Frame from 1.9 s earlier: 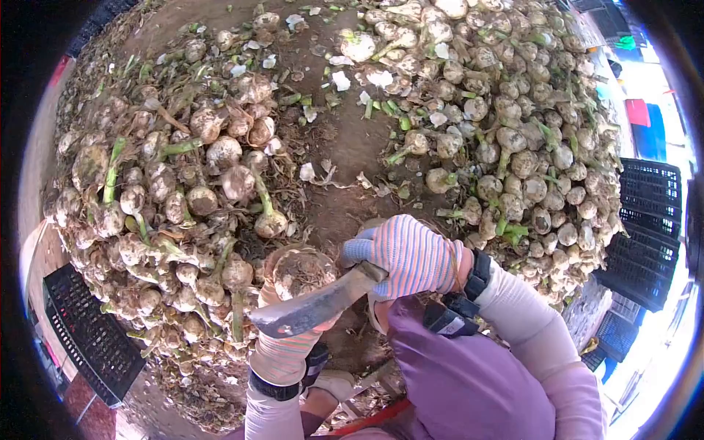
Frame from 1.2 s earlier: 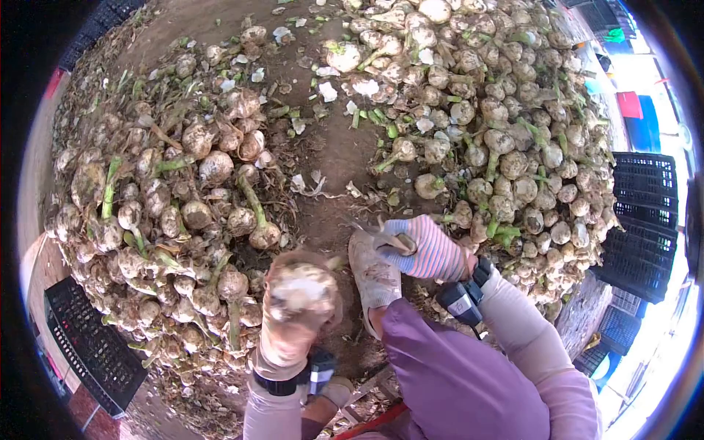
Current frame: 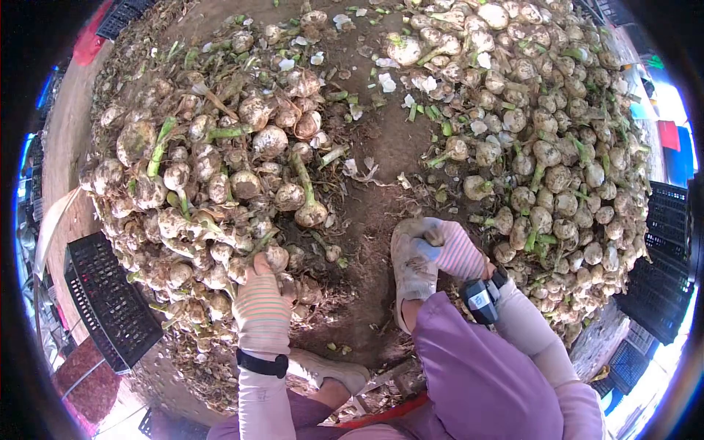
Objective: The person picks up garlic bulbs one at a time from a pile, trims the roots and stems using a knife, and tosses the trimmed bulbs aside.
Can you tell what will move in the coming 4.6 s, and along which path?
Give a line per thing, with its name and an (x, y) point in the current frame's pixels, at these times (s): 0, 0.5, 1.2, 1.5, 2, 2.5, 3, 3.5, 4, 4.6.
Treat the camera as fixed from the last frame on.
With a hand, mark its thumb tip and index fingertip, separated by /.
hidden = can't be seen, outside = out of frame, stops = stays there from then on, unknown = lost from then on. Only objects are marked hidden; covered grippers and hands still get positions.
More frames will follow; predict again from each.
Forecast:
curved knife: (424, 234) (374, 252) (363, 295) (376, 305) (384, 281) (389, 255) (411, 229) (433, 235) (476, 196) (449, 226)
garlic bulb: (273, 258) (338, 256) (353, 259) (371, 271) (366, 277) (355, 277) (380, 308) (358, 277) hidden hidden
garlic bulb: (310, 213) (310, 213) (310, 213) (310, 213) (310, 213) (310, 213) (310, 213) (310, 213) (332, 216) (364, 219)
left hand: (280, 298)/(254, 258) (344, 291)/(329, 244) (346, 256)/(342, 234) (398, 291)/(367, 251) (396, 305)/(363, 259) (368, 285)/(354, 246) (384, 329)/(372, 266) (333, 239)/(373, 238) (359, 225)/(348, 199) (370, 245)/(355, 199)
right hand: (417, 243)/(414, 235) (397, 271)/(398, 255) (416, 277)/(406, 258) (411, 273)/(401, 256) (407, 265)/(396, 242) (422, 255)/(420, 239) (442, 237)/(442, 228) (420, 254)/(417, 243) (446, 232)/(447, 234) (434, 241)/(437, 231)

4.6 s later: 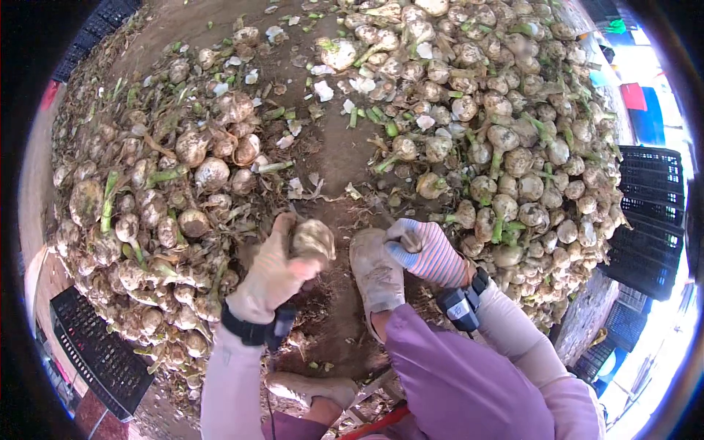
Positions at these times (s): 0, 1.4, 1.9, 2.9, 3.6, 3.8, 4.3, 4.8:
curved knife: (403, 234) (394, 238) (416, 198) (322, 316) (376, 267) (393, 223) (361, 231) (412, 194)
garlic bulb: (311, 242) (301, 300) hidden hidden hidden hidden hidden hidden
garlic bulb: hidden hidden hidden (293, 290) (333, 325) (327, 322) (271, 317) hidden
left hand: (320, 269)/(300, 222) (266, 276)/(301, 294) (354, 310)/(337, 267) (248, 276)/(290, 261) (361, 362)/(347, 303) (348, 357)/(335, 291) (269, 300)/(286, 278) (298, 322)/(264, 301)
right hand: (388, 253)/(391, 241) (379, 275)/(372, 261) (394, 249)/(394, 245) (366, 289)/(353, 270) (376, 262)/(370, 245) (403, 234)/(404, 225) (367, 267)/(362, 262) (390, 242)/(392, 242)

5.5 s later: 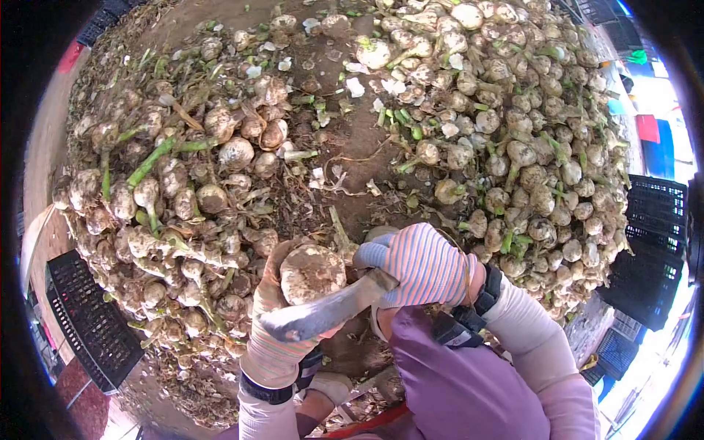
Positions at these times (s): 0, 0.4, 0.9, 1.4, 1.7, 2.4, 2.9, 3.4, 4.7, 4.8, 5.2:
curved knife: (330, 309) (350, 316) (393, 225) (391, 238) (424, 203) (422, 241) (355, 295) (421, 226) (404, 238) (353, 271) (342, 297)
garlic bulb: (312, 275) (336, 289) (330, 296) (320, 312) (508, 241) hidden hidden hidden hidden hidden hidden
garlic bulb: (350, 253) (350, 253) (350, 253) (350, 253) (350, 253) (344, 255) (355, 263) (354, 295) hidden hidden hidden
garlic bulb: hidden hidden hidden hidden hidden hidden hidden hidden (305, 247) (323, 248) (338, 264)
left hand: (293, 265)/(328, 248) (298, 263)/(337, 266) (352, 328)/(344, 266) (283, 276)/(317, 288) (477, 309)/(479, 239) (360, 273)/(350, 240) (377, 293)/(353, 247) (380, 316)/(370, 275) (310, 256)/(306, 233) (338, 273)/(332, 249) (321, 266)/(336, 249)
right hand: (378, 280)/(372, 262) (380, 285)/(369, 264) (408, 243)/(410, 232) (383, 271)/(373, 252) (401, 256)/(393, 243) (409, 256)/(408, 244) (397, 284)/(395, 258) (427, 243)/(428, 233) (396, 256)/(397, 244) (392, 268)/(389, 249) (387, 285)/(383, 258)

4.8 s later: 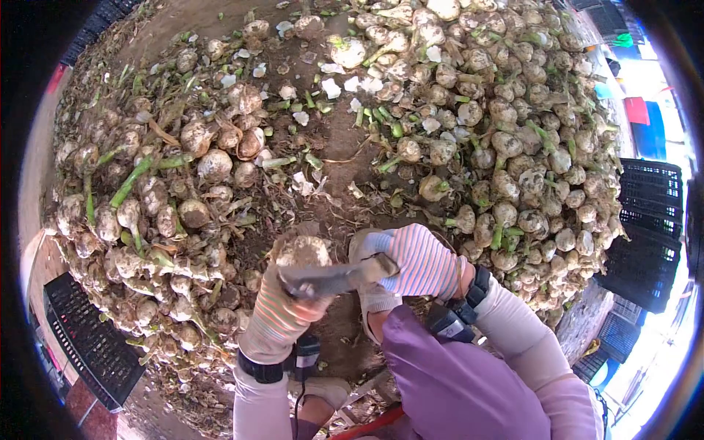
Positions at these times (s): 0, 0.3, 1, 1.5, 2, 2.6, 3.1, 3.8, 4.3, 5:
curved knife: (336, 278) (326, 306) (387, 238) (377, 231) (413, 186) (404, 201) (401, 204) (332, 280) (360, 310) (382, 252)
garlic bulb: (303, 257) (320, 272) (346, 340) (293, 275) (479, 219) hidden hidden hidden hidden hidden
white garlic bulb: (215, 166) (215, 166) (215, 166) (215, 166) (215, 166) (216, 162) (271, 222) (307, 243) (337, 290) (271, 284)
left hand: (319, 283)/(312, 258) (302, 276)/(317, 257) (365, 361)/(355, 296) (283, 278)/(295, 242) (410, 274)/(397, 210) (229, 177)/(221, 159) (278, 217)/(270, 193) (313, 266)/(314, 228) (301, 261)/(345, 267) (247, 267)/(279, 262)
right hand: (375, 273)/(371, 254) (371, 292)/(365, 264) (400, 249)/(400, 236) (378, 276)/(373, 267) (399, 254)/(395, 247) (389, 245)/(389, 242) (390, 246)/(392, 246) (374, 272)/(372, 251) (379, 274)/(365, 254) (366, 270)/(361, 258)

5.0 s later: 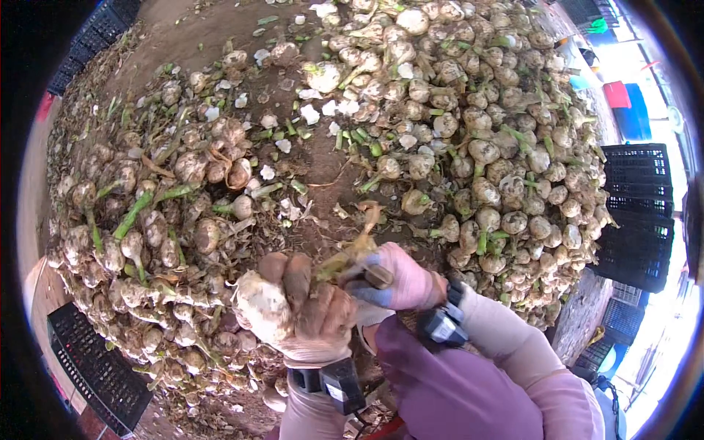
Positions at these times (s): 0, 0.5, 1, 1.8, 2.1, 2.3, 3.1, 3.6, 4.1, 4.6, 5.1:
curved knife: (366, 269) (375, 240) (383, 215) (318, 326) (359, 312) (375, 230) (370, 239) (372, 212) (366, 230) (346, 262) (334, 276)
dirt-capped garlic bulb: (207, 234) (207, 234) (217, 235) (299, 295) (330, 326) (317, 338) (264, 284) hidden hidden hidden hidden
reddish garlic bulb: (239, 174) (239, 174) (239, 174) (239, 174) (239, 174) (239, 174) (239, 174) (241, 162) (286, 274) (285, 279) (284, 283)
left hand: (242, 293)/(269, 287) (385, 270)/(374, 215) (227, 235)/(226, 224) (315, 331)/(308, 287) (348, 381)/(355, 336) (331, 375)/(340, 327) (254, 262)/(294, 252) (259, 185)/(249, 161) (301, 282)/(276, 252) (301, 289)/(285, 264) (298, 289)/(277, 264)
right hand: (353, 287)/(348, 277) (388, 261)/(383, 255) (373, 259)/(370, 256) (356, 297)/(349, 279) (369, 273)/(362, 259) (386, 245)/(387, 235) (365, 283)/(361, 275) (366, 262)/(368, 262) (365, 273)/(361, 267) (361, 284)/(359, 263) (358, 287)/(360, 270)

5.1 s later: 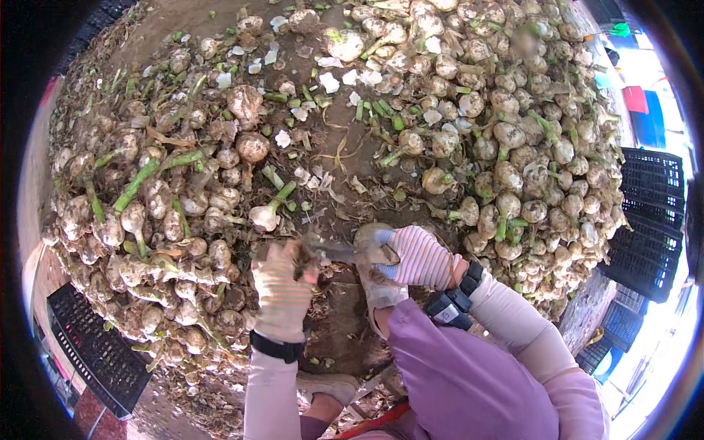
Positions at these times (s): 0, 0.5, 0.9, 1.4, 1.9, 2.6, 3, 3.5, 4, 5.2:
curved knife: (350, 254) (384, 238) (332, 258) (323, 307) (361, 277) (405, 175) (402, 191) (368, 223) (326, 296) (333, 317)
reddish garlic bulb: (295, 260) (291, 256) (305, 260) (305, 276) (329, 321) hidden hidden hidden hidden hidden
pale garlic bulb with green stem: (264, 217) (264, 217) (264, 217) (264, 217) (264, 217) (262, 217) (243, 214) (288, 253) (308, 263) (333, 280)
left hand: (309, 266)/(289, 238) (307, 274)/(289, 249) (295, 289)/(290, 261) (306, 285)/(315, 265) (351, 345)/(358, 315) (260, 206)/(294, 204) (258, 223)/(246, 218) (281, 269)/(298, 246) (263, 246)/(296, 233) (330, 279)/(329, 250)
right hand: (375, 267)/(379, 249) (383, 256)/(383, 243) (366, 284)/(357, 263) (372, 294)/(351, 268) (375, 253)/(367, 234) (391, 219)/(388, 216) (392, 227)/(388, 224) (374, 247)/(374, 235) (373, 273)/(366, 255) (375, 282)/(364, 263)

